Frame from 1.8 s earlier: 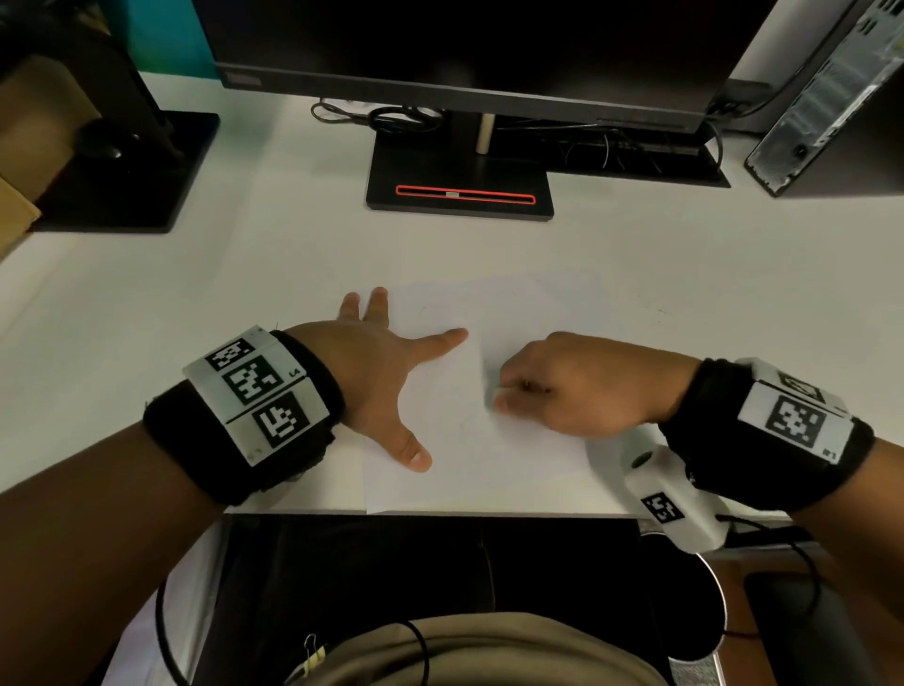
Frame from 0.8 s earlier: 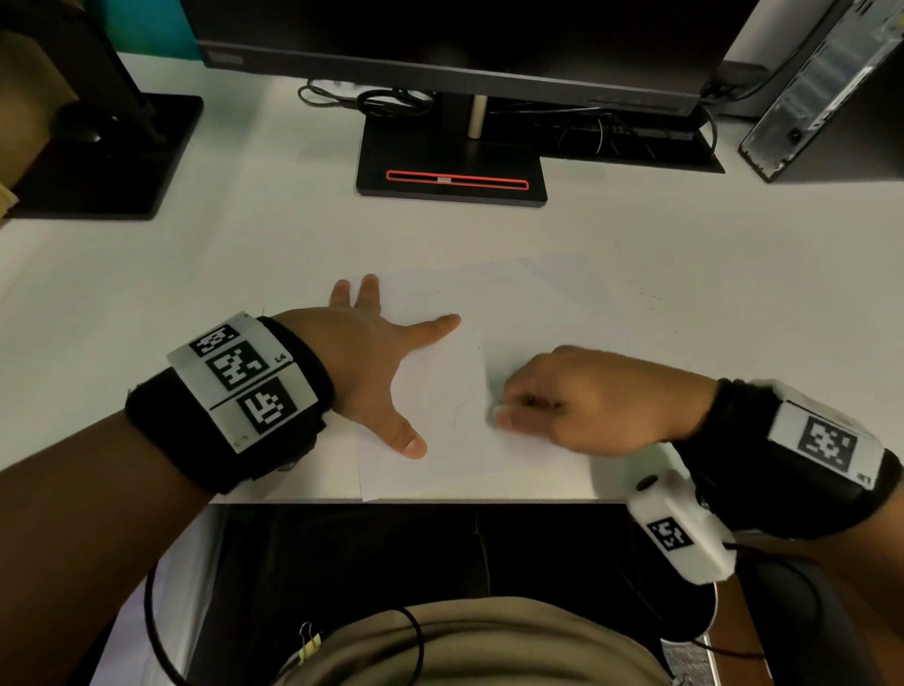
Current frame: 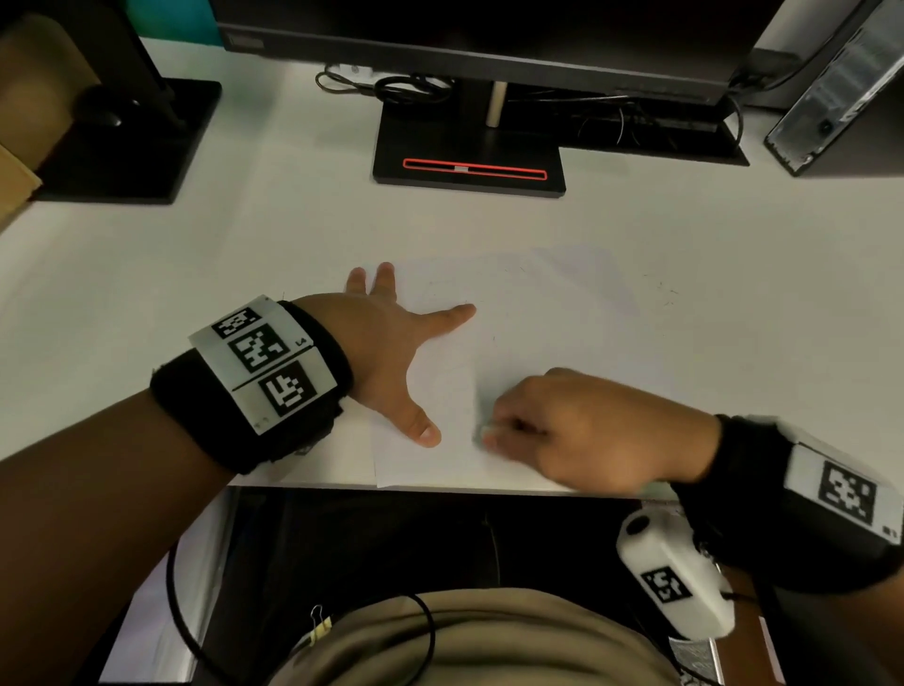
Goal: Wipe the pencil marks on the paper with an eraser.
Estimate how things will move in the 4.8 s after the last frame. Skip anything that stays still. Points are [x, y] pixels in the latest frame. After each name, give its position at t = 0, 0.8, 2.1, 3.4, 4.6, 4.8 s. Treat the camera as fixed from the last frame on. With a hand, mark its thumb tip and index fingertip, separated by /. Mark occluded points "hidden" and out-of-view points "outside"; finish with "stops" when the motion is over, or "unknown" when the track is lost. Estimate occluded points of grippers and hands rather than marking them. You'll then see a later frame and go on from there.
small white eraser: [482, 436] [476, 428] [475, 374] [466, 383] [450, 379] [456, 377]
right hand: [483, 423]/[537, 445] [474, 419]/[531, 439] [475, 365]/[525, 393] [471, 375]/[520, 395] [446, 374]/[498, 396] [451, 371]/[507, 392]

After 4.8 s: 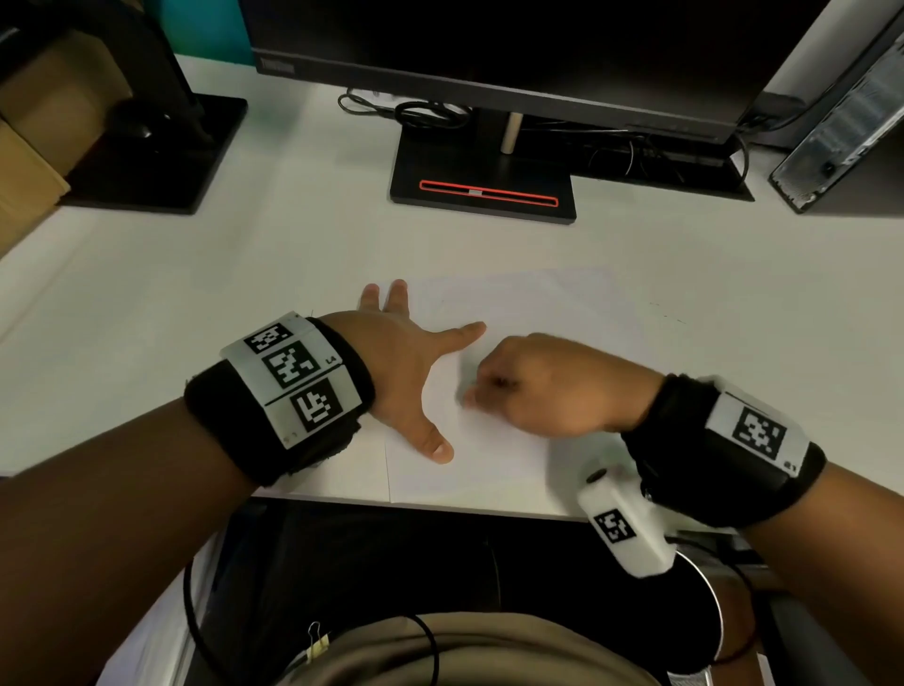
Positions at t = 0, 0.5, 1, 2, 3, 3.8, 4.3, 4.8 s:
small white eraser: [465, 396] [447, 425] [443, 401] [476, 385] [484, 371] [478, 393] [479, 358] [471, 369]
left hand: [448, 462]/[477, 316] [447, 460]/[477, 316] [449, 459]/[477, 316] [449, 459]/[477, 317] [447, 464]/[473, 319] [444, 458]/[417, 297] stops
right hand: [460, 390]/[514, 413] [448, 415]/[495, 439] [446, 395]/[484, 420] [478, 374]/[526, 397] [485, 364]/[532, 388] [478, 384]/[529, 400] [476, 352]/[520, 375] [469, 361]/[512, 386]

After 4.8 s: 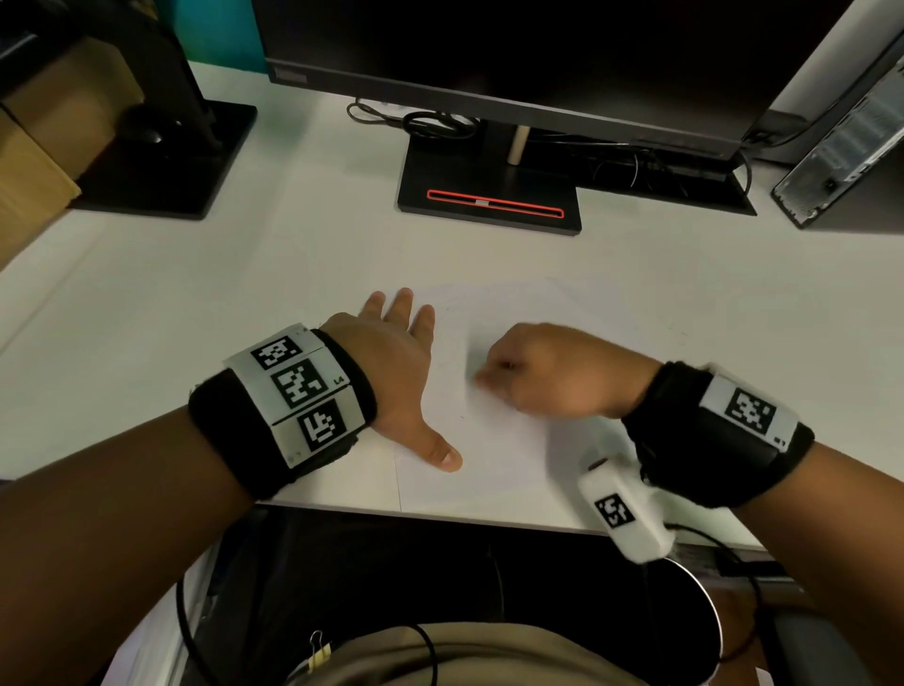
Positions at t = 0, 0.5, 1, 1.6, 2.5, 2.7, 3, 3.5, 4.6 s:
small white eraser: [477, 379] [467, 389] [464, 370] [449, 380] [470, 376] [540, 312] [494, 380] [470, 348] [509, 284]
left hand: [457, 465]/[425, 307] [461, 462]/[426, 306] [463, 463]/[426, 305] [462, 463]/[427, 307] [462, 463]/[427, 306] [460, 465]/[427, 306] [425, 479]/[428, 305] [425, 483]/[432, 307] [425, 490]/[422, 308]
right hand: [475, 370]/[518, 397] [469, 381]/[510, 406] [464, 361]/[509, 388] [449, 370]/[498, 395] [473, 369]/[517, 394] [541, 311]/[559, 341] [489, 370]/[484, 403] [473, 340]/[454, 374] [512, 281]/[497, 301]

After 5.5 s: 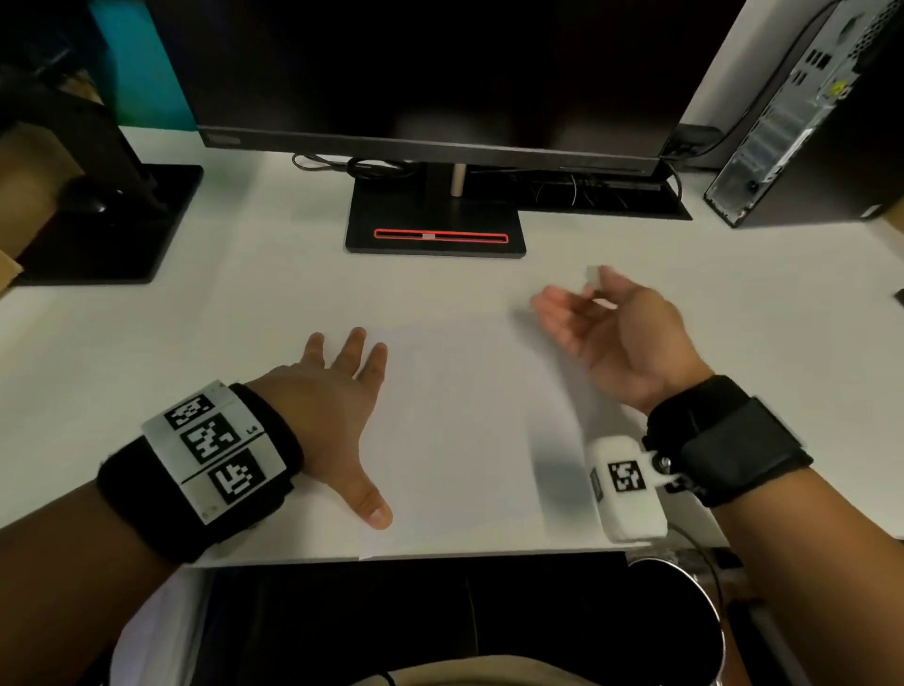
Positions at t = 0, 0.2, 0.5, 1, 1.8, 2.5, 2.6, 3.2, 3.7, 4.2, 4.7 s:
small white eraser: [593, 277] [580, 318] [603, 317] [467, 420] [459, 375] [429, 409] [449, 376] [435, 379] [417, 396] [394, 410] [414, 390]
left hand: [383, 532]/[381, 345] [380, 535]/[380, 347] [368, 538]/[382, 348] [401, 508]/[396, 349] [402, 507]/[395, 349] [409, 504]/[396, 348] stops
right hand: [591, 279]/[585, 300] [580, 313]/[577, 331] [599, 311]/[600, 337] [468, 415]/[498, 446] [458, 371]/[486, 406] [434, 399]/[471, 429] [449, 373]/[482, 404] [437, 370]/[468, 404] [417, 388]/[453, 418] [398, 395]/[441, 423] [415, 381]/[456, 410]

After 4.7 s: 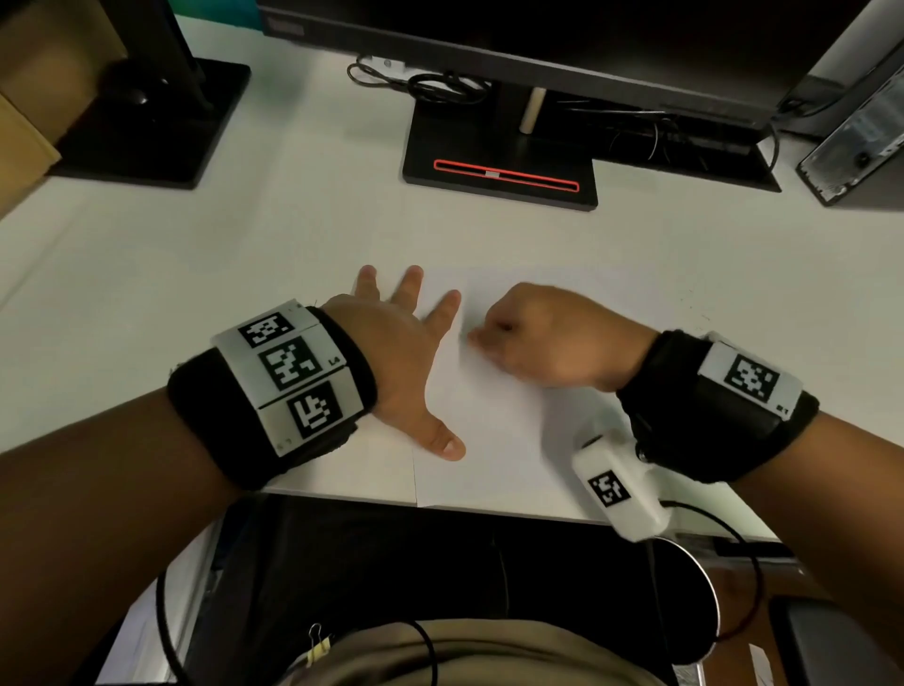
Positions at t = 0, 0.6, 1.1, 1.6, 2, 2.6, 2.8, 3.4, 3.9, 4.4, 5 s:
small white eraser: [470, 338] [503, 323] [511, 304] [501, 309] [475, 326] [451, 334] [470, 307] [443, 317] [474, 281] [478, 273] [486, 281]
left hand: [459, 454]/[452, 291] [460, 456]/[436, 288] [461, 456]/[436, 290] [462, 454]/[437, 288] [462, 452]/[436, 288] [464, 454]/[434, 287] stops
right hand: [472, 328]/[513, 364] [511, 315]/[543, 349] [512, 301]/[540, 340] [501, 302]/[529, 337] [480, 312]/[518, 350] [457, 319]/[500, 354] [469, 300]/[506, 337] [449, 306]/[489, 338] [475, 281]/[498, 313] [480, 277]/[508, 305] [487, 280]/[519, 310]

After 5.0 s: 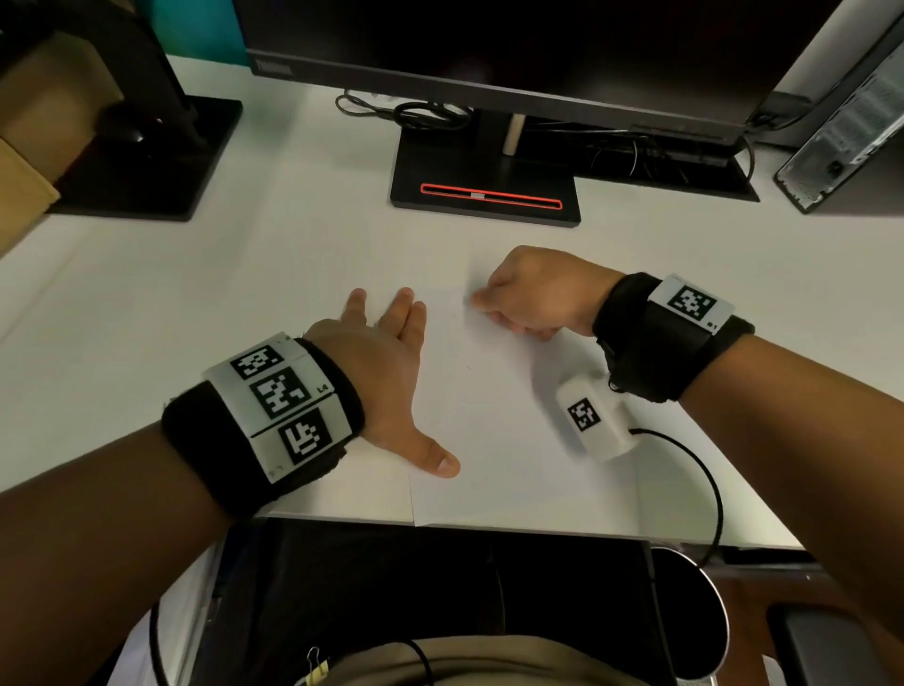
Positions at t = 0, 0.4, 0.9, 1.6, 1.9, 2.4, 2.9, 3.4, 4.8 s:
small white eraser: [473, 300] [472, 324] [490, 324] [580, 294] [583, 281] [627, 261] [650, 256] [633, 241] [510, 321]
white sheet of paper: [541, 403] [540, 403] [541, 403] [540, 402] [539, 406] [540, 404] [532, 407] [528, 412] [556, 427]
left hand: [459, 470]/[417, 307] [458, 472]/[417, 307] [456, 473]/[418, 307] [458, 475]/[420, 308] [460, 475]/[421, 308] [458, 475]/[421, 307] [451, 478]/[419, 304] [443, 481]/[417, 306] [477, 446]/[479, 304]
right hand: [474, 299]/[506, 327] [480, 319]/[514, 344] [496, 320]/[528, 345] [583, 294]/[608, 320] [577, 273]/[584, 303] [621, 259]/[616, 280] [644, 257]/[625, 260] [622, 242]/[606, 247] [508, 319]/[530, 340]

